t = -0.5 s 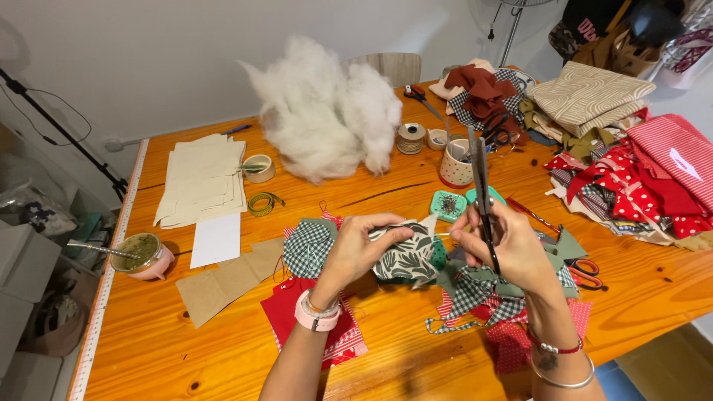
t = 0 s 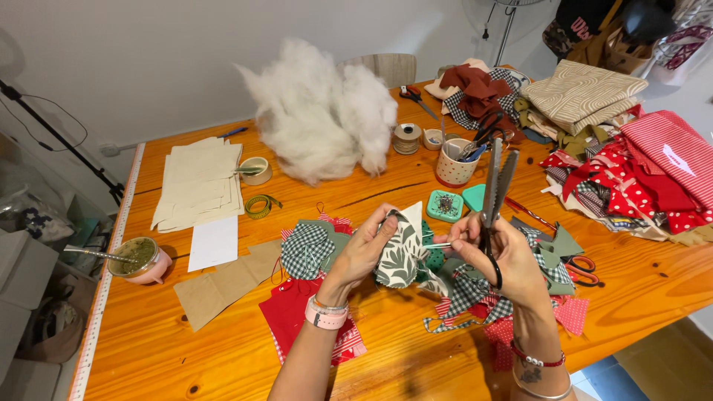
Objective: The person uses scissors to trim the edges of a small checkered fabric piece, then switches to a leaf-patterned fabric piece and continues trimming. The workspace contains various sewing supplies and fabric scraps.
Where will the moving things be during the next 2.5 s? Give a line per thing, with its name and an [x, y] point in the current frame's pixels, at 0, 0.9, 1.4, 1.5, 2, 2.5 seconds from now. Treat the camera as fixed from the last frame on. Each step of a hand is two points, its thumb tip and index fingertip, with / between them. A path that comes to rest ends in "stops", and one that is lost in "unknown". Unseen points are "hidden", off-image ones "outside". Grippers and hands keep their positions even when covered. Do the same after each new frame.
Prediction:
black-handled pinking scissors: [490, 214] [471, 242] [452, 231] [460, 242] [493, 235] [474, 231]
green and white leaf-patterned fabric piece: [401, 250] [404, 265] [408, 260] [405, 256] [405, 264] [410, 253]
left hand: [393, 220]/[404, 222] [404, 242]/[401, 238] [409, 233]/[407, 231] [407, 229]/[405, 229] [423, 266]/[416, 245] [416, 270]/[413, 224]
right hand: [451, 244]/[466, 239] [447, 280]/[461, 270] [432, 266]/[442, 256] [430, 271]/[443, 264] [451, 265]/[472, 256] [437, 262]/[457, 254]

